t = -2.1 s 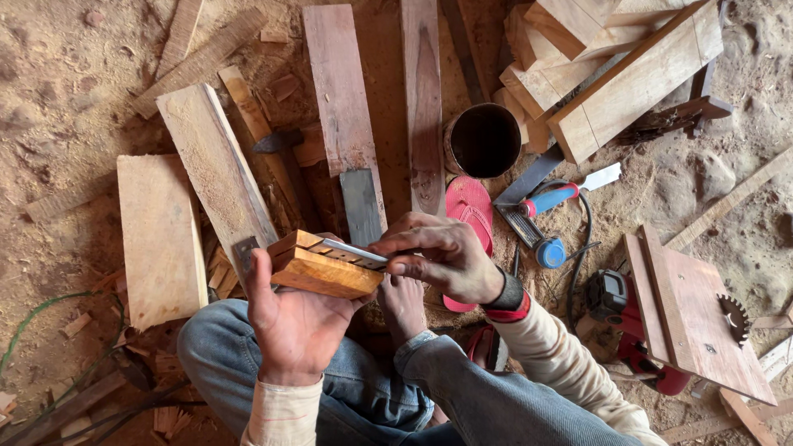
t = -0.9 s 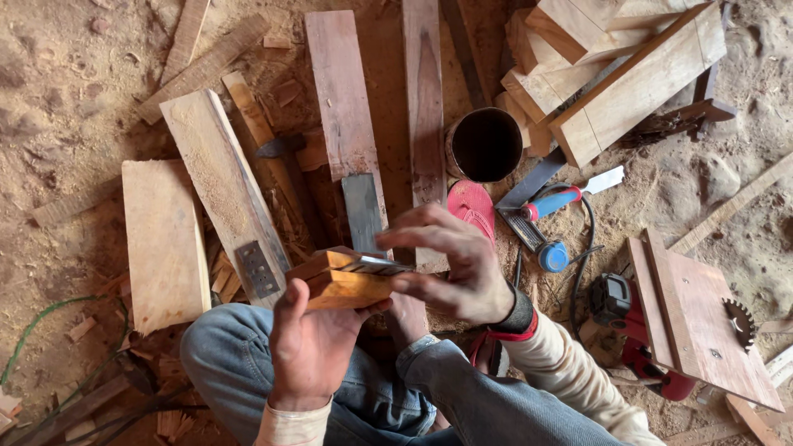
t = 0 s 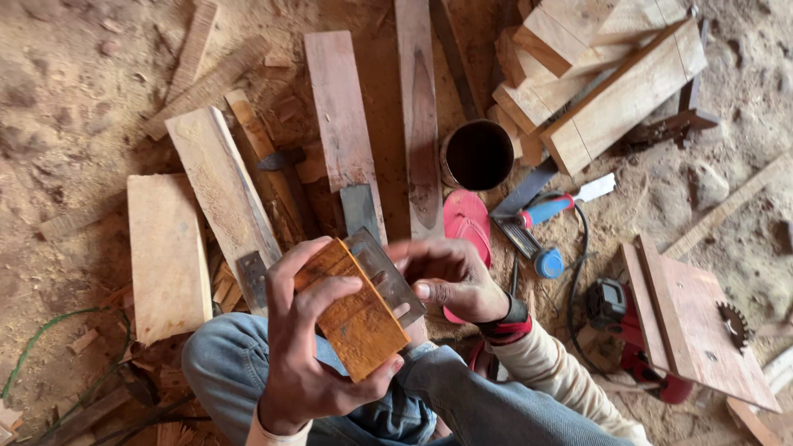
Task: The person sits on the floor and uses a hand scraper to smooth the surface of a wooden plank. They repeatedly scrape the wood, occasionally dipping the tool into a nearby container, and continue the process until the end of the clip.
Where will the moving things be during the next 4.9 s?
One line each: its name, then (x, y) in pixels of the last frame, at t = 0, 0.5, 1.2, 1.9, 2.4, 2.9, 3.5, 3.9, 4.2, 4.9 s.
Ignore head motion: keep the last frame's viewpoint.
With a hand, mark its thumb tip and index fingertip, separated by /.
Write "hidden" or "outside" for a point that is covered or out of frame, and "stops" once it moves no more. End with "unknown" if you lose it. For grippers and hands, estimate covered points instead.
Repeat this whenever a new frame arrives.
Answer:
orange wooden block with metal blade: (359, 304) (364, 317) (355, 306) (336, 229) (353, 237) (345, 224) (351, 236) (353, 253) (351, 201) (356, 219)
left hand: (395, 352)/(350, 276) (401, 367)/(376, 307) (387, 356)/(360, 286) (341, 239)/(345, 216) (357, 266)/(357, 229) (344, 243)/(355, 209) (342, 238)/(356, 211) (341, 265)/(362, 228) (357, 237)/(357, 185) (365, 252)/(362, 213)
right hand: (414, 293)/(386, 258) (423, 320)/(399, 293) (414, 304)/(392, 287) (348, 301)/(346, 236) (364, 280)/(353, 239) (356, 262)/(347, 229) (357, 262)/(350, 227) (371, 275)/(362, 241) (367, 249)/(353, 219) (372, 253)/(387, 214)

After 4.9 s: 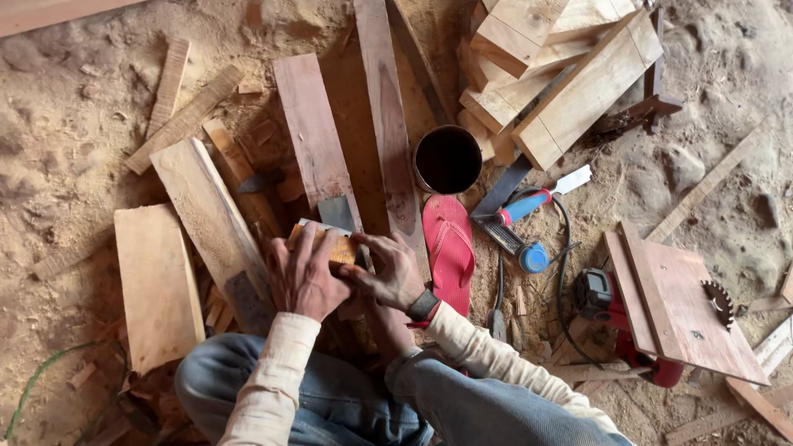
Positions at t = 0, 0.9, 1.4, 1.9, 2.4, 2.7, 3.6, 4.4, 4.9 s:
orange wooden block with metal blade: (327, 245) (339, 290) (338, 289) (327, 284) (322, 262) (319, 251) (284, 266) (310, 272) (322, 288)
left hand: (340, 276)/(332, 239) (358, 302)/(342, 271) (346, 290)/(344, 257) (322, 277)/(333, 250) (313, 280)/(324, 243) (317, 264)/(320, 223) (239, 260)/(271, 243) (341, 287)/(312, 258) (321, 294)/(325, 254)
right hand: (346, 277)/(358, 237) (350, 311)/(346, 276) (351, 305)/(343, 277) (343, 288)/(334, 260) (338, 280)/(328, 255) (334, 269)/(324, 242) (331, 216)/(323, 191) (350, 308)/(336, 263) (336, 320)/(325, 282)

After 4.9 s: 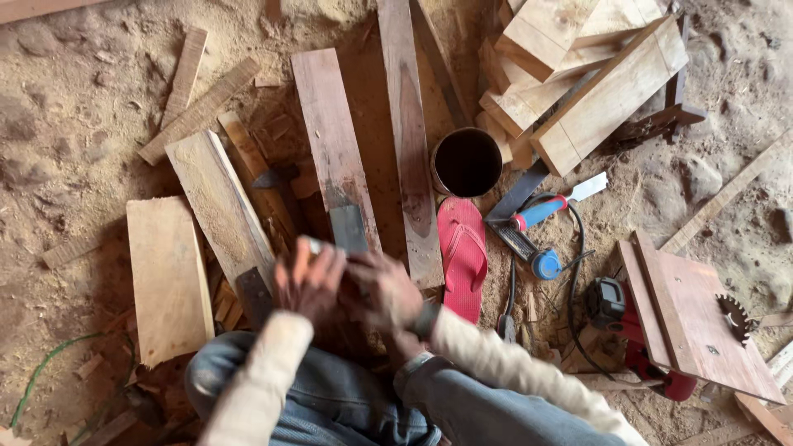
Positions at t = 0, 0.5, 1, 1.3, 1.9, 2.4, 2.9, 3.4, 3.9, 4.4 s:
orange wooden block with metal blade: (333, 269) (330, 230) (328, 218) (343, 270) (325, 222) (328, 222) (337, 227) (347, 249) (353, 278) (353, 278)
left hand: (330, 275)/(337, 235) (338, 246)/(340, 223) (334, 251)/(336, 217) (337, 255)/(350, 238) (334, 254)/(332, 224) (341, 256)/(335, 216) (335, 251)/(342, 225) (333, 251)/(356, 223) (343, 267)/(361, 238) (354, 269)/(358, 247)
right hand: (346, 302)/(337, 262) (347, 279)/(344, 261) (342, 262)/(333, 249) (357, 286)/(344, 272) (346, 247)/(336, 229) (346, 251)/(335, 230) (353, 267)/(343, 252) (357, 285)/(352, 262) (364, 296)/(356, 263) (359, 285)/(356, 262)

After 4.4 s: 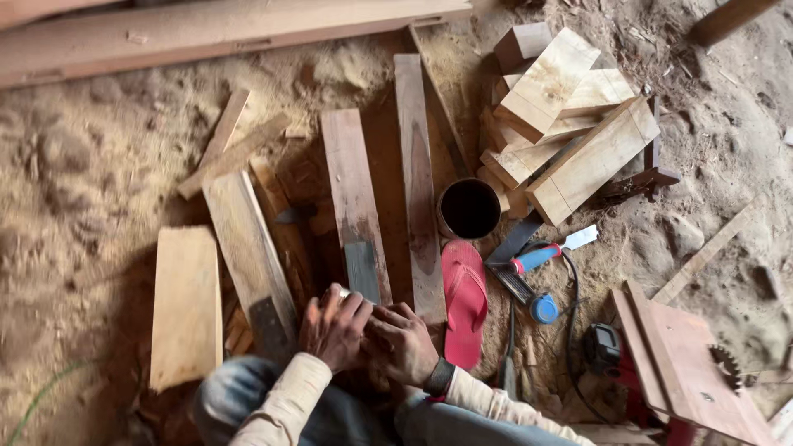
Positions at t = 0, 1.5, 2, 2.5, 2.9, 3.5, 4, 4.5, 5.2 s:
orange wooden block with metal blade: (359, 317) (341, 252) (336, 258) (337, 281) (351, 271) (367, 304) (367, 295) (361, 271) (349, 301)
left hand: (359, 310)/(364, 289) (346, 284)/(354, 247) (335, 290)/(346, 257) (340, 297)/(342, 256) (342, 293)/(356, 262) (362, 303)/(379, 274) (349, 293)/(369, 264) (359, 269)/(362, 250) (351, 299)/(361, 271)
right hand: (365, 323)/(363, 300) (362, 284)/(356, 267) (354, 296)/(346, 275) (355, 309)/(342, 287) (366, 301)/(358, 282) (381, 312)/(377, 295) (376, 310)/(391, 263) (365, 303)/(356, 280) (368, 327)/(359, 297)

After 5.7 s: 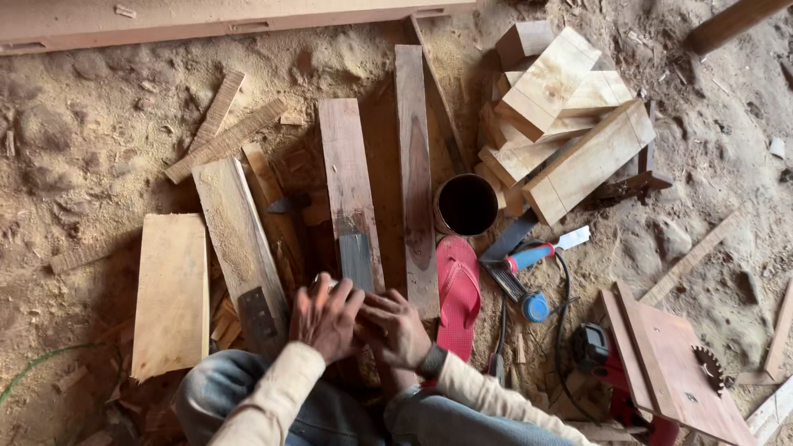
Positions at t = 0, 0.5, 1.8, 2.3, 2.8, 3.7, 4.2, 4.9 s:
orange wooden block with metal blade: (351, 306) (349, 302) (369, 293) (361, 275) (348, 270) (344, 263) (347, 257) (348, 304)
left hand: (351, 307)/(355, 286) (354, 308)/(358, 280) (370, 296)/(370, 271) (370, 303)/(361, 261) (351, 292)/(349, 263) (347, 289)/(355, 257) (347, 281)/(355, 242) (351, 305)/(356, 282)
right hand: (362, 314)/(356, 290) (358, 322)/(349, 296) (380, 313)/(375, 289) (369, 311)/(361, 283) (360, 308)/(359, 289) (359, 304)/(352, 286) (359, 286)/(353, 267) (368, 318)/(358, 288)

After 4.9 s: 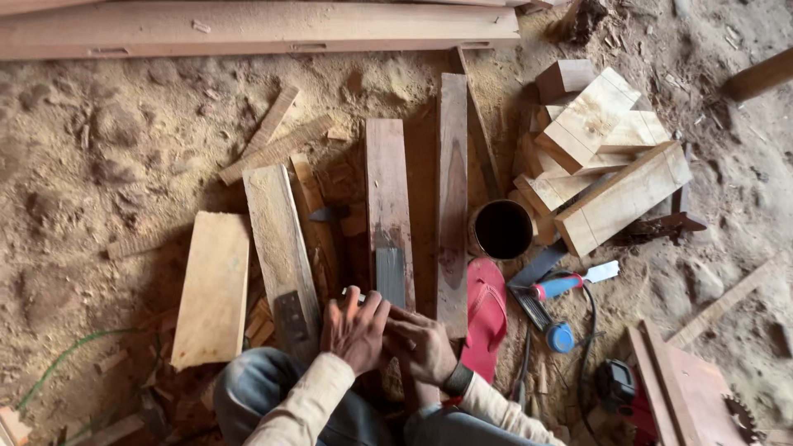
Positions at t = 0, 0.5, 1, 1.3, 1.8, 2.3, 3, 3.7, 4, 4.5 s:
orange wooden block with metal blade: (374, 320) (382, 309) (385, 318) (376, 325) (373, 320) (372, 320) (365, 277) (376, 293) (377, 337) (375, 329)
left hand: (376, 321)/(381, 300) (373, 308)/(390, 282) (369, 313)/(393, 285) (376, 310)/(390, 287) (364, 312)/(380, 284) (365, 318)/(380, 290) (365, 295)/(368, 270) (364, 297)/(380, 280) (368, 320)/(385, 298) (379, 319)/(385, 298)
right hand: (395, 335)/(387, 305) (392, 335)/(384, 318) (387, 365)/(380, 321) (392, 341)/(394, 314) (390, 327)/(383, 301) (392, 341)/(384, 308) (385, 303)/(378, 280) (386, 327)/(380, 300) (389, 338)/(386, 314) (393, 333)/(390, 307)

